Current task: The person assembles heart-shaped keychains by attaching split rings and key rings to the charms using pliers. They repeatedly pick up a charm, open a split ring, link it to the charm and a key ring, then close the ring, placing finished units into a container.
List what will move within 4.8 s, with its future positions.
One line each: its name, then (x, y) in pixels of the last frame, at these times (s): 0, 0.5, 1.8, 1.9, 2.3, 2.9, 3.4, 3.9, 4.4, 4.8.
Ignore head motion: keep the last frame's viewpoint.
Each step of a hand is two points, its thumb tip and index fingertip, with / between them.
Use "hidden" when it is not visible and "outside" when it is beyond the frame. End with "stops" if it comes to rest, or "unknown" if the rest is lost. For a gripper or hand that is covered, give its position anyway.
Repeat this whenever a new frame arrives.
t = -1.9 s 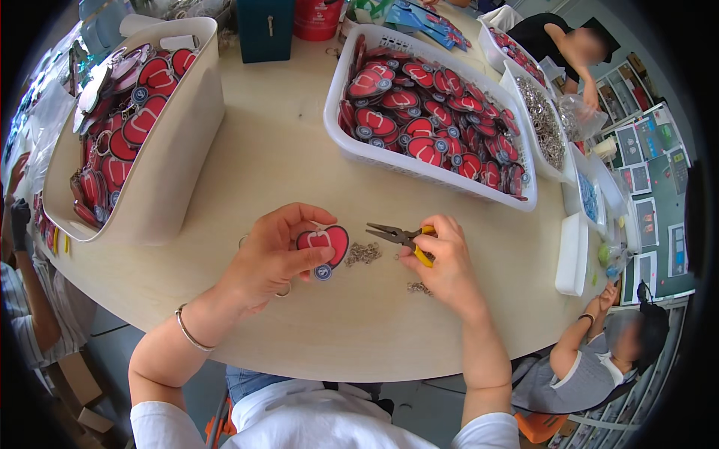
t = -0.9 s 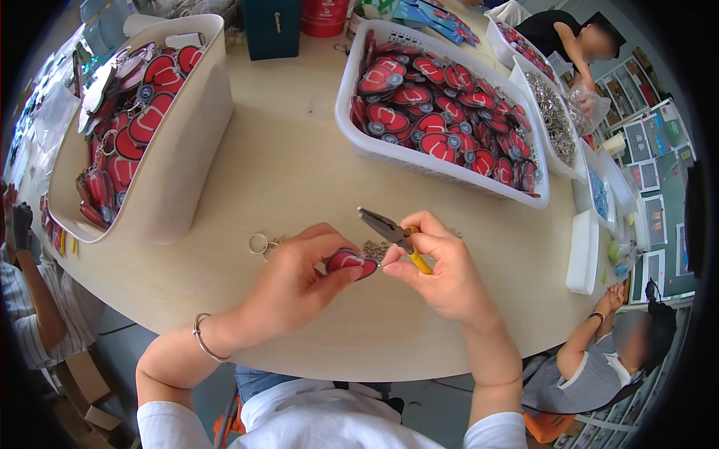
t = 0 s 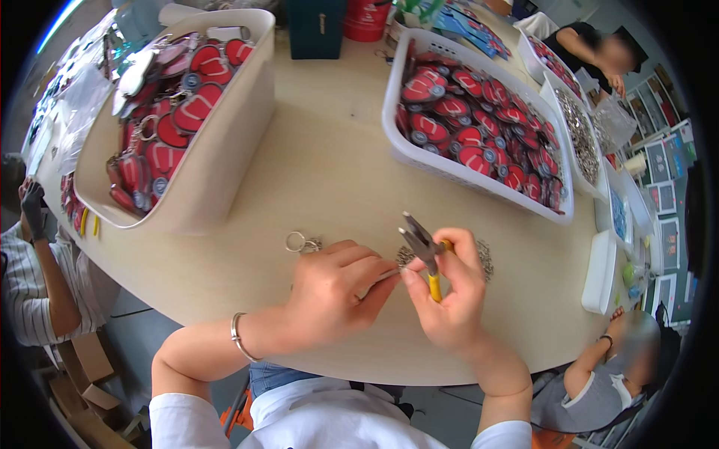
yellow-handled pliers: (428, 253) (369, 204) (497, 208) (494, 207) (481, 210) (479, 212) (485, 247) (440, 289) (436, 302) (436, 307)
red heart charm: (380, 278) (285, 194) (389, 276) (394, 280) hidden hidden hidden (382, 257) (368, 266) (367, 269)
metal key ring with chain: hidden hidden (442, 262) (438, 264) (428, 269) (430, 271) (406, 284) hidden hidden hidden
small metal split ring: (401, 268) (306, 175) (403, 271) (406, 276) (408, 278) (409, 278) (403, 282) (397, 286) (391, 290) (390, 294)
left hand: (388, 279)/(391, 268) (300, 199)/(301, 186) (385, 278)/(398, 266) (388, 281)/(399, 271) (390, 285)/(402, 274) (391, 286)/(398, 274) (374, 275)/(392, 263) (354, 265)/(384, 249) (342, 280)/(383, 266) (338, 285)/(379, 271)
right hand: (407, 270)/(418, 268) (353, 238)/(365, 226) (452, 250)/(449, 250) (448, 253)/(445, 252) (436, 255)/(433, 257) (433, 259)/(433, 257) (430, 293)/(449, 287) (440, 306)/(460, 302) (415, 316)/(445, 313) (411, 324)/(442, 319)

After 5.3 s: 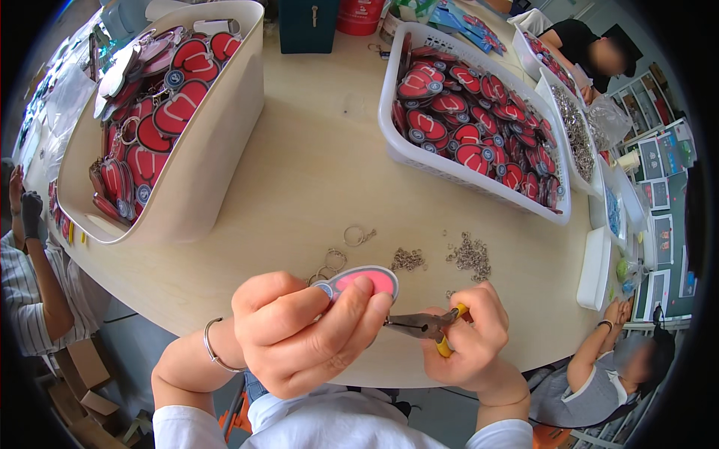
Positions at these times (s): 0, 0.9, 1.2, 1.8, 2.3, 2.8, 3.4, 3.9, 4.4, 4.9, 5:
yellow-handled pliers: (435, 327) (438, 289) (498, 132) (530, 170) (448, 212) (451, 236) (446, 240) (436, 245) (458, 269) (431, 269) (442, 263)
red heart charm: (362, 287) (354, 253) (113, 21) (103, 89) stops
red heart charm: hidden hidden (467, 156) (479, 177) (398, 254) (400, 265) (399, 265) (392, 272) (400, 283) stops
metal key ring with chain: hidden (374, 290) (280, 219) (133, 81) stops
small metal split ring: hidden hidden hidden hidden hidden (426, 267) (419, 269) (411, 276) (418, 285) stops
left hand: (346, 310)/(376, 296) (309, 263)/(342, 260) (105, 27)/(108, 18) (383, 227)/(386, 151) (403, 252)/(401, 259) (410, 264)/(403, 249) (404, 268)/(400, 252) (409, 281)/(398, 259) (418, 290)/(400, 266) (415, 293)/(404, 271) (414, 295)/(405, 275)
right hand: (422, 330)/(438, 323) (428, 298)/(455, 289) (479, 175)/(500, 157) (495, 188)/(498, 189) (441, 234)/(453, 227) (427, 266)/(435, 260) (420, 274)/(423, 269) (415, 278)/(422, 272) (419, 290)/(436, 279) (424, 290)/(441, 285) (422, 292)/(435, 285)

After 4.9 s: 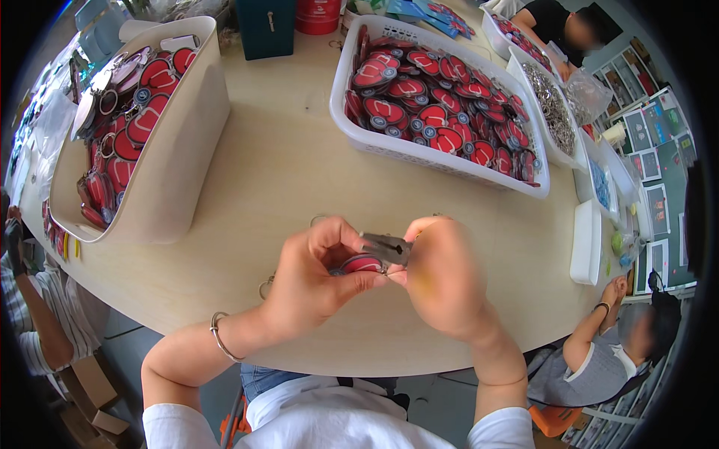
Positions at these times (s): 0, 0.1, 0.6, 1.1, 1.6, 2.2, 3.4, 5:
yellow-handled pliers: (398, 251) (408, 244) (422, 234) (398, 200) (332, 193) (363, 188) (409, 218) (405, 308)
red heart charm: (361, 266) (363, 266) (366, 270) (332, 232) (288, 230) (314, 261) (330, 267) (322, 292)
metal key ring with chain: (323, 224) (323, 224) (323, 224) (324, 221) (325, 217) (358, 214) (358, 260) hidden
small metal split ring: (385, 273) (388, 272) (387, 265) (350, 225) (343, 236) (333, 251) (358, 259) (346, 312)
left hand: (382, 276)/(368, 254) (381, 278)/(369, 258) (371, 272)/(371, 263) (333, 235)/(336, 226) (283, 229)/(288, 212) (306, 258)/(318, 241) (349, 267)/(341, 256) (318, 293)/(322, 297)
right hand: (394, 273)/(410, 266) (390, 275)/(403, 267) (392, 264)/(399, 257) (354, 231)/(361, 227) (332, 233)/(336, 211) (357, 221)/(370, 211) (344, 280)/(369, 262) (381, 334)/(418, 311)

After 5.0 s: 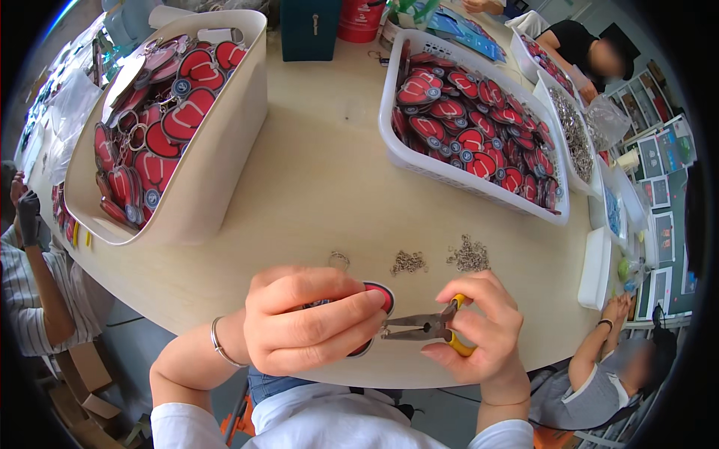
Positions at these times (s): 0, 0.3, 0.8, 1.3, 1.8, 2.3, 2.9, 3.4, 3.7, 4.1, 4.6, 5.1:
yellow-handled pliers: (436, 326) (432, 334) (429, 343) (429, 340) (422, 333) (520, 176) (497, 141) (498, 132) (541, 140) (477, 209) (454, 220) (419, 242)
red heart charm: (368, 311) (364, 315) (354, 318) (347, 313) (339, 308) (363, 307) (357, 295) (122, 74) (114, 141) stops
red heart charm: hidden hidden hidden hidden hidden hidden hidden (476, 164) (494, 171) (394, 260) (385, 258) (385, 275)
small metal split ring: (384, 329) (379, 338) (375, 347) (374, 350) (363, 337) hidden hidden hidden hidden hidden hidden hidden
left hand: (361, 310)/(368, 315) (356, 311)/(368, 317) (348, 321)/(364, 331) unknown
right hand: (412, 349)/(448, 329) (408, 347)/(449, 338) (405, 344)/(448, 343) (402, 347)/(447, 340) (402, 341)/(447, 336) (487, 218)/(503, 201) (475, 171)/(495, 153) (476, 156)/(490, 159) (507, 158)/(514, 171) (444, 251)/(454, 241) (447, 248)/(455, 239) (417, 284)/(424, 275)

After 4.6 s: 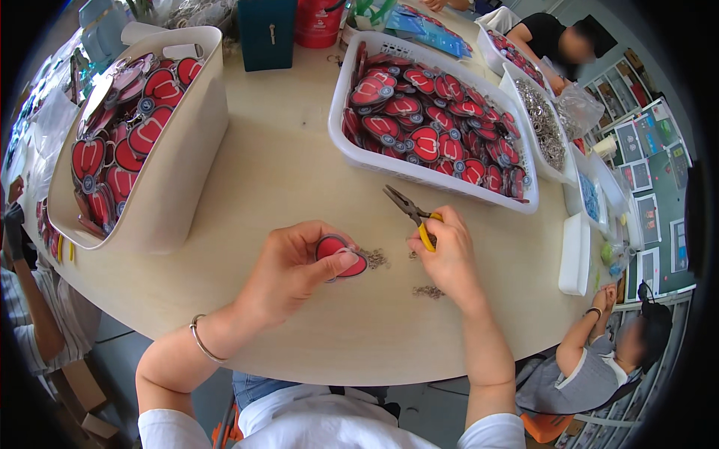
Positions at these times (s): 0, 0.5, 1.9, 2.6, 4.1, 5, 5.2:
yellow-handled pliers: (417, 216) (374, 238) (322, 242) (365, 203) (417, 233) (381, 317) (381, 322)
red heart charm: (340, 256) (344, 273) (251, 237) (285, 256) (325, 286) (306, 301) (306, 305)
metal key ring with chain: (298, 263) (298, 263) (298, 263) (326, 244) (309, 287) hidden hidden
small metal split ring: hidden (368, 279) (277, 223) (303, 243) (328, 277) (326, 311) (327, 316)
left hand: (356, 258)/(355, 251) (358, 284)/(355, 275) (268, 235)/(262, 225) (293, 254)/(290, 243) (298, 284)/(311, 273) (287, 304)/(296, 291) (287, 307)/(296, 297)
right hand: (411, 244)/(419, 235) (375, 280)/(382, 270) (328, 274)/(330, 262) (341, 246)/(350, 240) (368, 307)/(392, 282) (361, 343)/(397, 324) (358, 345)/(394, 330)

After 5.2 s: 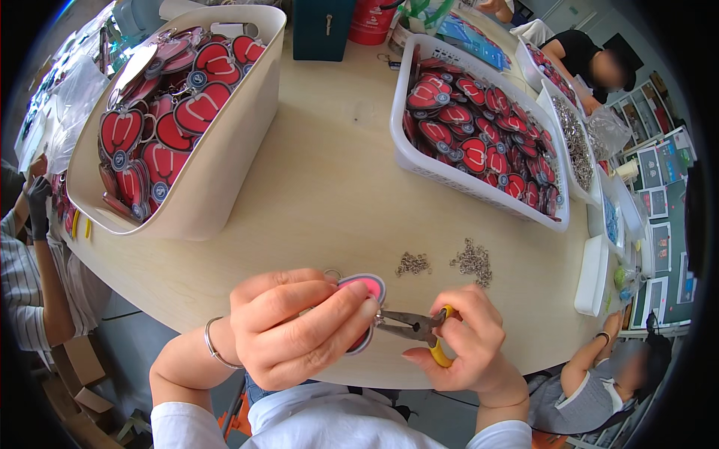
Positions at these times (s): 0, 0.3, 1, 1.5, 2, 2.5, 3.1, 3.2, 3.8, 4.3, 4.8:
yellow-handled pliers: (426, 328) (426, 333) (428, 336) (426, 332) (433, 304) (496, 122) (454, 239) (441, 239) (442, 234) (439, 232) (447, 249)
red heart charm: (358, 308) (354, 308) (350, 306) (349, 304) (341, 279) (135, 66) (132, 78) stops
red heart charm: hidden hidden hidden hidden (490, 155) (479, 153) (423, 267) (413, 263) (413, 277) (404, 282) (412, 289)
left hand: (343, 309)/(361, 300) (347, 314)/(359, 310) (343, 312)/(361, 313) (343, 312)/(360, 314) (310, 283)/(321, 287) (144, 41)/(134, 15) (407, 261)/(402, 253) (398, 255)/(393, 247) (400, 275)/(401, 263) (389, 278)/(393, 272) (376, 273)/(388, 264)
right hand: (400, 349)/(438, 336) (402, 346)/(443, 344) (403, 348)/(450, 343) (405, 342)/(449, 341) (426, 314)/(459, 296) (476, 154)/(493, 143) (440, 271)/(448, 262) (433, 273)/(441, 265) (415, 276)/(418, 272) (408, 274)/(413, 271) (402, 276)/(423, 268)

